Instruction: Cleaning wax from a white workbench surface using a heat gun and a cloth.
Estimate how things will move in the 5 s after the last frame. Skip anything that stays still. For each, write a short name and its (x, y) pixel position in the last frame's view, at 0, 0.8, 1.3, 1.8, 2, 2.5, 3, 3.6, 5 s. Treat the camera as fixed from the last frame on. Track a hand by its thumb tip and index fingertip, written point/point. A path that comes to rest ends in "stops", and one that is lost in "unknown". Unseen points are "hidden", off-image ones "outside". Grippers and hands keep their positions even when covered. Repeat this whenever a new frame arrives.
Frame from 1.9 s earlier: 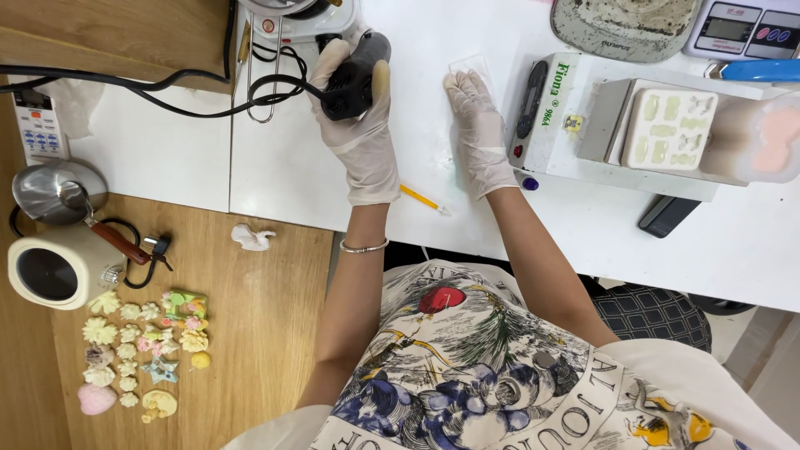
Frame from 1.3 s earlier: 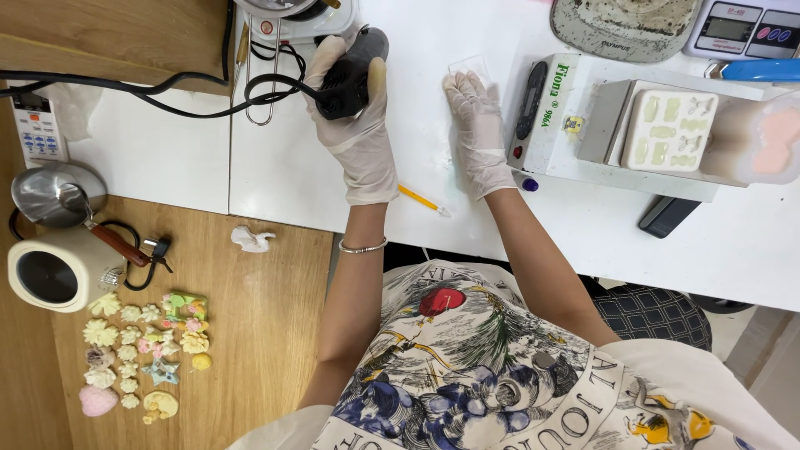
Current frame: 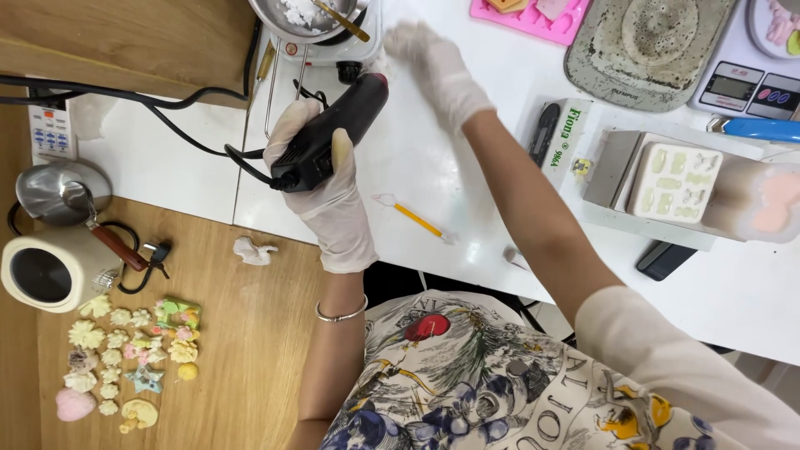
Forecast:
black heat gun: (330, 132) (350, 134) (301, 203) (304, 205) (292, 213) (229, 240) (201, 249) (207, 216) (294, 215)
white folded wiping cloth: (400, 40) (434, 89) (455, 120) (449, 125) (448, 131) (337, 135) (253, 131) (314, 157) (459, 158)
left hand: (349, 134)/(301, 115) (375, 140)/(328, 125) (328, 208)/(282, 187) (324, 214)/(279, 207) (327, 221)/(275, 215) (270, 248)/(216, 243) (234, 264)/(193, 247) (234, 229)/(185, 224) (322, 223)/(276, 204)
right hand: (392, 38)/(401, 20) (444, 9)/(434, 22) (448, 151)/(439, 123) (444, 154)/(433, 125) (441, 156)/(434, 132) (332, 166)/(318, 138) (262, 132)/(250, 123) (334, 183)/(307, 170) (460, 185)/(449, 159)

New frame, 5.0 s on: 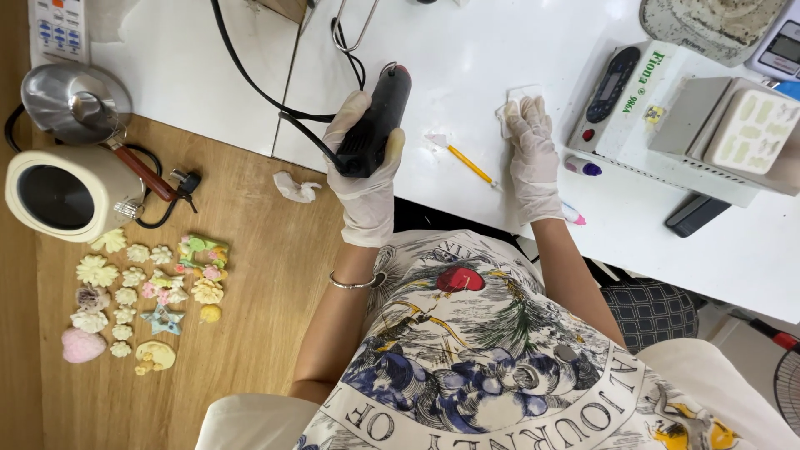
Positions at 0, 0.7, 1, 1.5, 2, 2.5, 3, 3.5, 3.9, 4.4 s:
black heat gun: (375, 121) (379, 131) (296, 153) (296, 151) (362, 128) (460, 102) (483, 103) (507, 111) (528, 111) (540, 127)
white folded wiping cloth: (520, 103) (496, 93) (331, 65) (411, 36) (463, 53) (530, 132) (531, 142) (527, 142) (530, 141) (533, 138)
left hand: (400, 136)/(361, 105) (408, 147)/(375, 115) (323, 169)/(272, 152) (319, 164)/(267, 151) (384, 141)/(336, 120) (485, 124)/(458, 89) (507, 124)/(482, 89) (529, 131)/(508, 92) (552, 133)/(533, 93) (558, 150)/(538, 112)
right hand: (516, 131)/(509, 103) (498, 126)/(491, 92) (350, 100)/(336, 67) (420, 53)/(422, 29) (473, 80)/(472, 47) (529, 151)/(524, 130) (529, 165)/(523, 142) (531, 176)/(523, 145) (526, 171)/(521, 146) (522, 177)/(518, 146)

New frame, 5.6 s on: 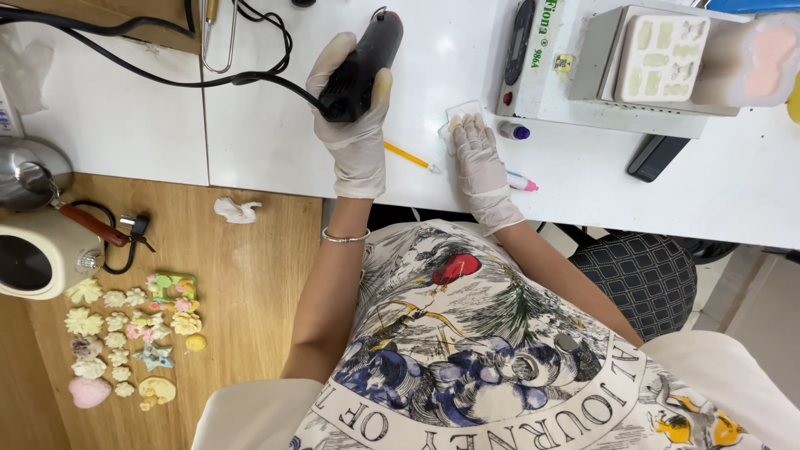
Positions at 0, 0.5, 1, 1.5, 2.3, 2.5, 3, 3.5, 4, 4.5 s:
black heat gun: (361, 69) (365, 76) (295, 104) (295, 118) (392, 81) (404, 80) (421, 82) (420, 84) (426, 106) (384, 110)
white folded wiping cloth: (462, 119) (460, 112) (361, 73) (409, 95) (460, 137) (461, 136) (455, 134) (457, 137) (458, 137) (452, 56)
left hand: (391, 76)/(345, 50) (393, 84)/(351, 55) (319, 109)/(267, 90) (314, 124)/(264, 103) (426, 82)/(387, 46) (439, 84)/(402, 46) (455, 84)/(419, 48) (453, 84)/(419, 49) (459, 110)/(425, 74) (409, 111)/(375, 82)
right hand: (468, 153)/(459, 118) (464, 144)/(453, 107) (374, 90)/(358, 63) (410, 124)/(398, 105) (474, 166)/(457, 138) (470, 165)/(457, 139) (463, 163)/(453, 136) (462, 164)/(454, 137) (464, 167)/(456, 135) (447, 84)/(452, 46)

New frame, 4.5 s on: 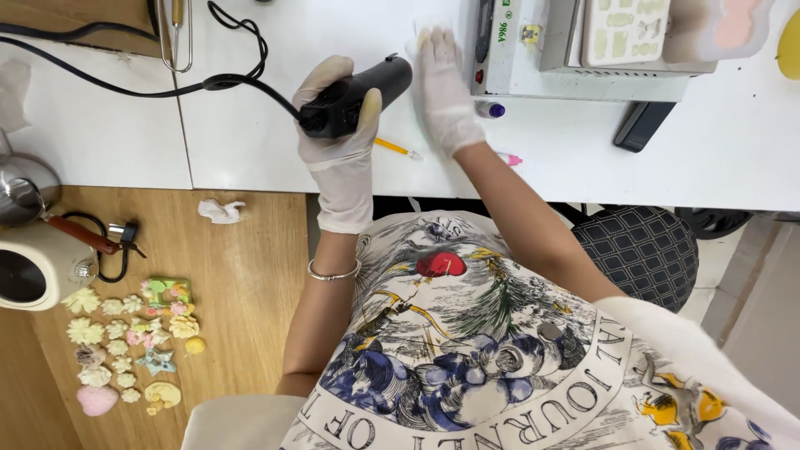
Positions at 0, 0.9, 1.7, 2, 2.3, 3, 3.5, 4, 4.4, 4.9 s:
black heat gun: (355, 98) (268, 114) (252, 132) (245, 157) (272, 148) (360, 122) (366, 131) (360, 134) (254, 179) (219, 211)
white folded wiping cloth: (431, 40) (424, 6) (375, 99) (430, 90) (428, 91) (468, 107) (487, 114) (482, 111) (347, 106) (331, 114)
left hand: (380, 97)/(343, 69) (282, 114)/(233, 98) (275, 125)/(229, 112) (268, 151)/(220, 140) (297, 139)/(255, 122) (394, 124)/(355, 96) (399, 131)/(363, 105) (394, 137)/(357, 110) (271, 178)/(225, 169) (229, 210)/(185, 204)
right hand: (428, 70)/(430, 29) (424, 14)/(418, 11) (401, 129)/(371, 105) (434, 107)/(427, 85) (431, 97)/(431, 79) (481, 137)/(462, 110) (494, 138)/(483, 114) (497, 141)/(478, 112) (380, 125)/(350, 107) (347, 160)/(328, 113)

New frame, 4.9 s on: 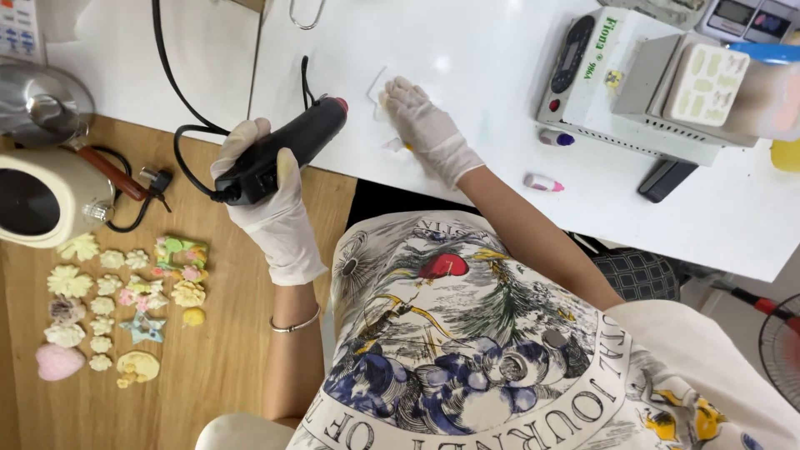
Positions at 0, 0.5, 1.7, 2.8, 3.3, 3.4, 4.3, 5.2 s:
black heat gun: (280, 151) (225, 169) (201, 183) (264, 154) (258, 160) (256, 153) (221, 163) (352, 107)
white folded wiping cloth: (386, 91) (333, 93) (354, 110) (440, 58) (391, 19) (341, 45) (391, 20) (462, 96)
left hand: (289, 153)/(250, 134) (248, 164)/(202, 160) (226, 178)/(173, 166) (287, 150)/(244, 133) (281, 155)/(235, 140) (280, 151)/(237, 139) (244, 162)/(194, 147) (378, 108)/(340, 78)
right hand: (387, 141)/(383, 90) (354, 111)/(344, 80) (380, 116)/(359, 104) (453, 93)/(437, 58) (401, 41)/(389, 11) (346, 61)/(344, 46) (398, 33)/(382, 13) (478, 109)/(467, 89)

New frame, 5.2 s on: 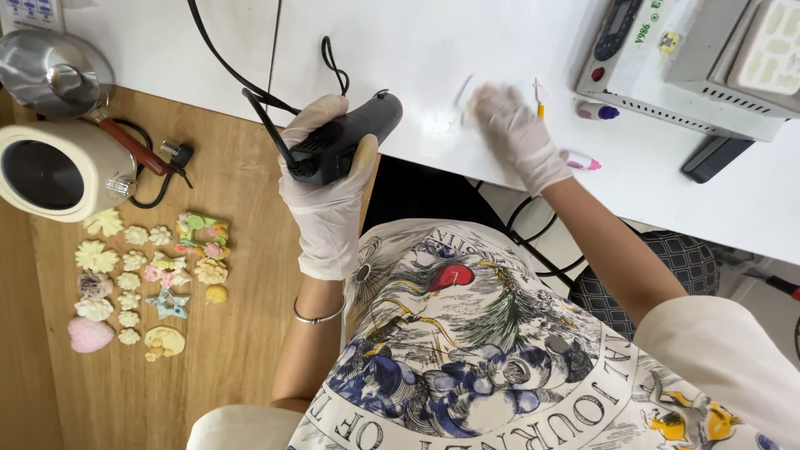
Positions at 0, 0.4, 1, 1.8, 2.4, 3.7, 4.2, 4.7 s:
black heat gun: (344, 139) (375, 113) (444, 112) (487, 117) (510, 119) (524, 107) (506, 111) (428, 115)
white folded wiping cloth: (474, 99) (578, 79) (594, 147) (588, 160) (588, 160) (584, 159) (547, 153) (504, 29)
left hand: (371, 138)/(330, 109) (404, 114)/(368, 81) (477, 116)/(446, 80) (519, 129)/(498, 86) (542, 135)/(524, 89) (553, 128)/(540, 80) (536, 120)/(517, 78) (452, 115)/(424, 79)
right hand: (490, 113)/(480, 91) (574, 113)/(580, 85) (598, 165)/(602, 144) (596, 178)/(600, 157) (592, 180)/(597, 160) (596, 178)/(593, 159) (552, 168)/(554, 146) (508, 54)/(500, 24)

